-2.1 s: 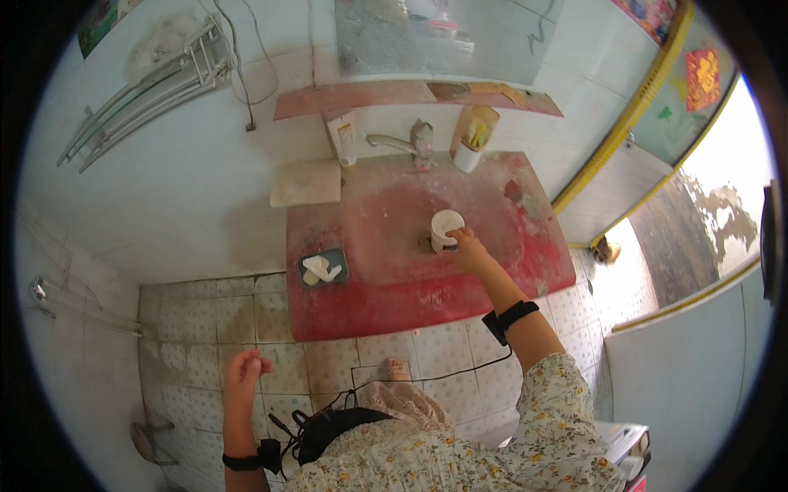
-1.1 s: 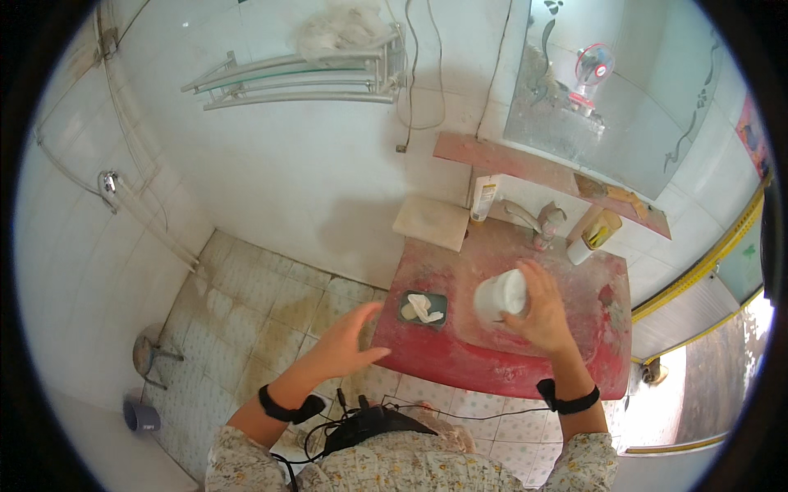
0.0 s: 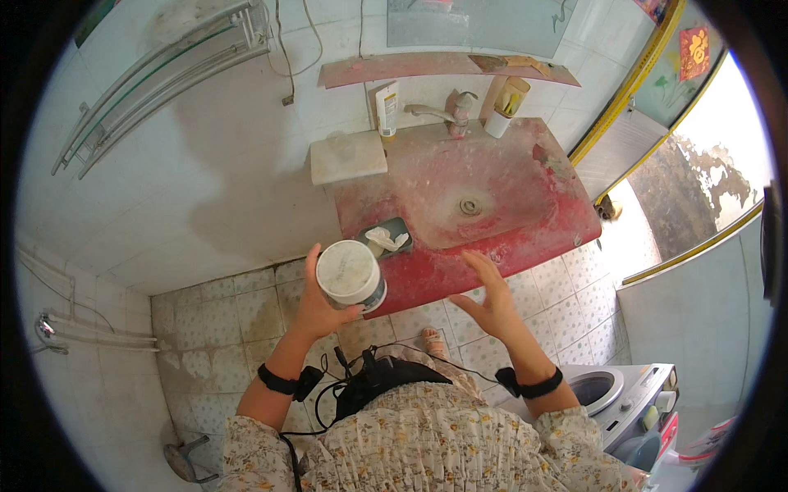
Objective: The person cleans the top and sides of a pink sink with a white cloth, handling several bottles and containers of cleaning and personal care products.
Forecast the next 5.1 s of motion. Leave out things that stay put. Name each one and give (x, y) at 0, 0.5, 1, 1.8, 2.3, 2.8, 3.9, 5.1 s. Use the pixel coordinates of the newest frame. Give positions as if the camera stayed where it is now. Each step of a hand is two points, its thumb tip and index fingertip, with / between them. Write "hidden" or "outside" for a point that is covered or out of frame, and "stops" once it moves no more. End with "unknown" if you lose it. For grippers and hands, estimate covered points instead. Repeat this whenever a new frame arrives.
white jar with teal label: (351, 276) (255, 208) (140, 135) (151, 62) (489, 260) (630, 360) (680, 393) hidden
left hand: (361, 306)/(318, 243) (266, 247)/(193, 192) (131, 148)/(78, 144) (157, 65)/(96, 69) (470, 294)/(466, 213) (462, 268)/(471, 224) (472, 263)/(469, 237) (279, 200)/(274, 178)
right hand: (451, 298)/(463, 254) (497, 318)/(502, 296) (497, 313)/(499, 295) (501, 318)/(504, 303) (472, 295)/(516, 236) (593, 365)/(633, 361) (678, 390)/(689, 405) (631, 305)/(636, 297)

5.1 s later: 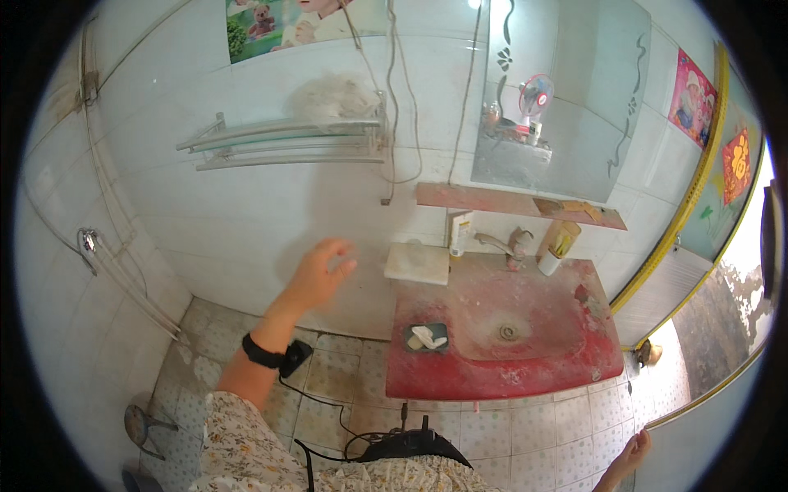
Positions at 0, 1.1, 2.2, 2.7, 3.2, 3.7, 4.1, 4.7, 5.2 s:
white rectangular board: (417, 263) (417, 263) (417, 263) (423, 264) (415, 279) (428, 291) (433, 316) (336, 270) (211, 163)
small clear glass cup: (417, 260) (417, 260) (417, 260) (423, 261) (415, 276) (431, 288) (445, 312) (340, 265) (202, 137)
left hand: (354, 264)/(355, 247) (346, 103)/(319, 80) (389, 269)/(381, 275) (394, 280)/(393, 284) (386, 300)/(389, 299) (395, 315)/(398, 310) (399, 336)/(402, 328) (301, 298)/(309, 291) (168, 187)/(179, 186)
right hand: (636, 437)/(643, 430) outside (575, 477)/(579, 471) (577, 454)/(579, 448) (560, 440)/(563, 433) (460, 336)/(473, 308) (438, 334)/(461, 296) (422, 332)/(441, 290) (484, 374)/(498, 354)

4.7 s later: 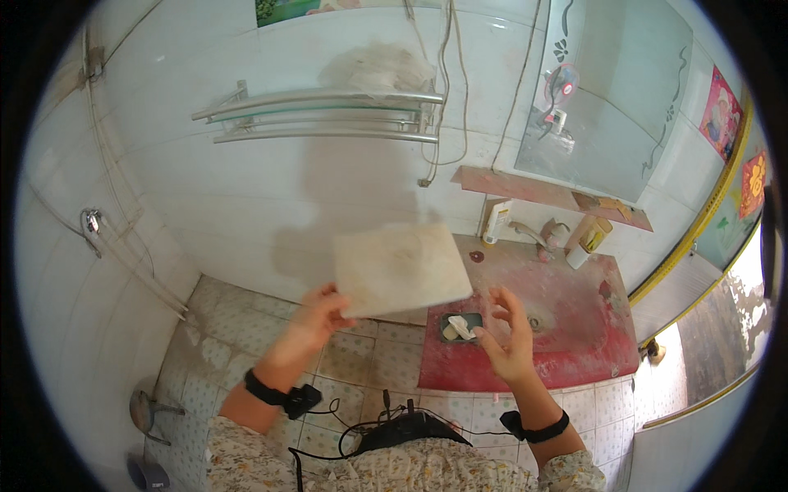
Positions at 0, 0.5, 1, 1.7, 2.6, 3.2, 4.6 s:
white rectangular board: (401, 268) (252, 134) (288, 89) (300, 86) stops
small clear glass cup: (404, 261) (234, 101) (281, 63) (314, 63) stops
white toothbrush holder with yellow cover: (589, 241) (589, 241) (589, 241) (589, 241) (589, 241) (588, 246) (622, 347)
white and gold Pantene tube: (497, 221) (497, 221) (497, 221) (497, 221) (497, 221) (497, 221) (482, 246)
left hand: (345, 293)/(352, 284) (185, 163)/(199, 162) (254, 86)/(258, 90) (276, 96)/(290, 110) (371, 310)/(371, 315) (432, 291)/(428, 288) (440, 220)/(440, 216)
right hand: (476, 331)/(500, 288) (519, 369)/(534, 350) (542, 399)/(553, 383) (559, 410)/(568, 398) (585, 270)/(603, 261) (579, 252)/(592, 246) (613, 363)/(622, 352)

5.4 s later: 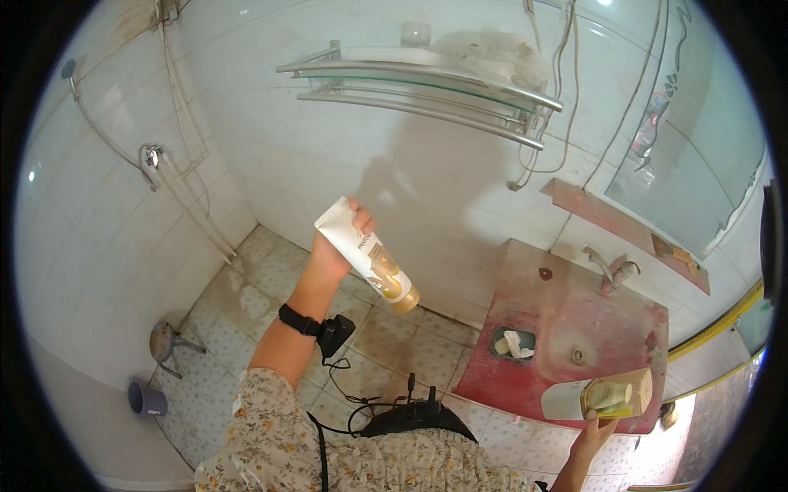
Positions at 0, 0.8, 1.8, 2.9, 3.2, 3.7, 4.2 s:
white toothbrush holder with yellow cover: (597, 397) (564, 253) (611, 107) outside (359, 8) (376, 9) (304, 12)
white and gold Pantene tube: (367, 255) (319, 242) (295, 277) (215, 273) (193, 290) (201, 260) (206, 242)
left hand: (344, 205)/(353, 204) (272, 207)/(318, 205) (253, 271)/(260, 243) (197, 277)/(203, 254) (178, 298)/(181, 278) (183, 284)/(188, 264) (201, 239)/(217, 222)
right hand: (592, 409)/(615, 393) (576, 295)/(612, 251) (608, 128)/(618, 109) outside (346, 8)/(376, 2) (360, 27)/(381, 29) (279, 243)/(273, 198)

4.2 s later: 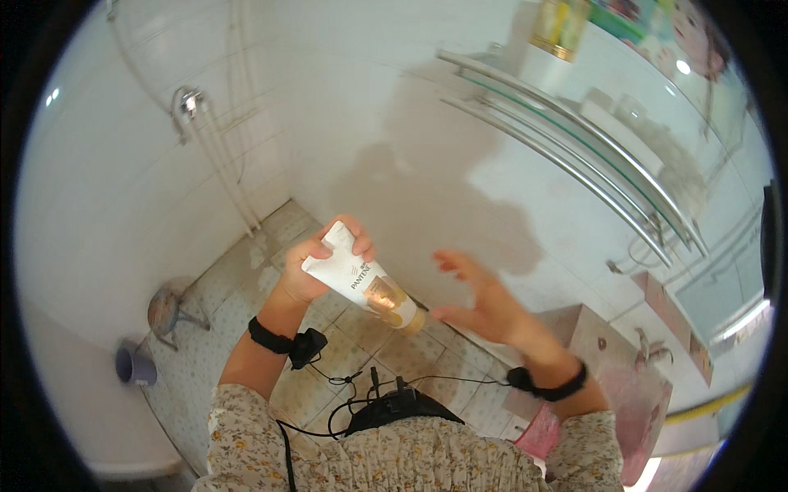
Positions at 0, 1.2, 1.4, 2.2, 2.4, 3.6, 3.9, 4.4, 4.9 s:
white and gold Pantene tube: (362, 278) (559, 355) (576, 373) (601, 421) (603, 427) (532, 408) (345, 417) (223, 482) (193, 472)
left hand: (318, 254)/(347, 234) (563, 359)/(563, 352) (584, 375)/(581, 369) (608, 420)/(606, 416) (609, 426)/(607, 422) (530, 421)/(532, 403) (357, 423)/(352, 407) (228, 480)/(224, 474) (193, 472)/(189, 471)
right hand: (452, 294)/(458, 237) (537, 382)/(544, 367) (554, 397)/(557, 385) (585, 438)/(585, 429) (587, 443)/(587, 435) (570, 472)/(572, 465) (539, 462)/(539, 455) (435, 401)/(433, 404) (359, 340)/(360, 346)

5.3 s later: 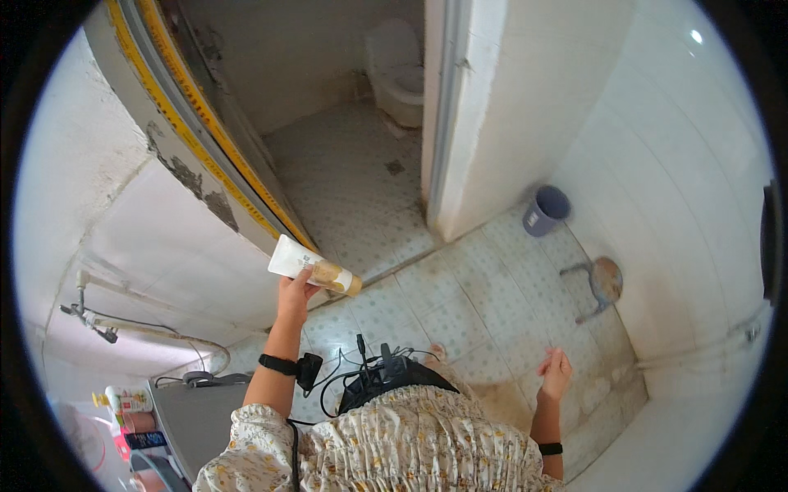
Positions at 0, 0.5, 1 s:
white and gold Pantene tube: (313, 267) (350, 181) (372, 139)
left hand: (306, 266)/(306, 260) (346, 179)/(345, 180) (373, 131)/(369, 134)
right hand: (552, 349)/(545, 349) (547, 236)/(541, 242) (548, 226)/(547, 233)

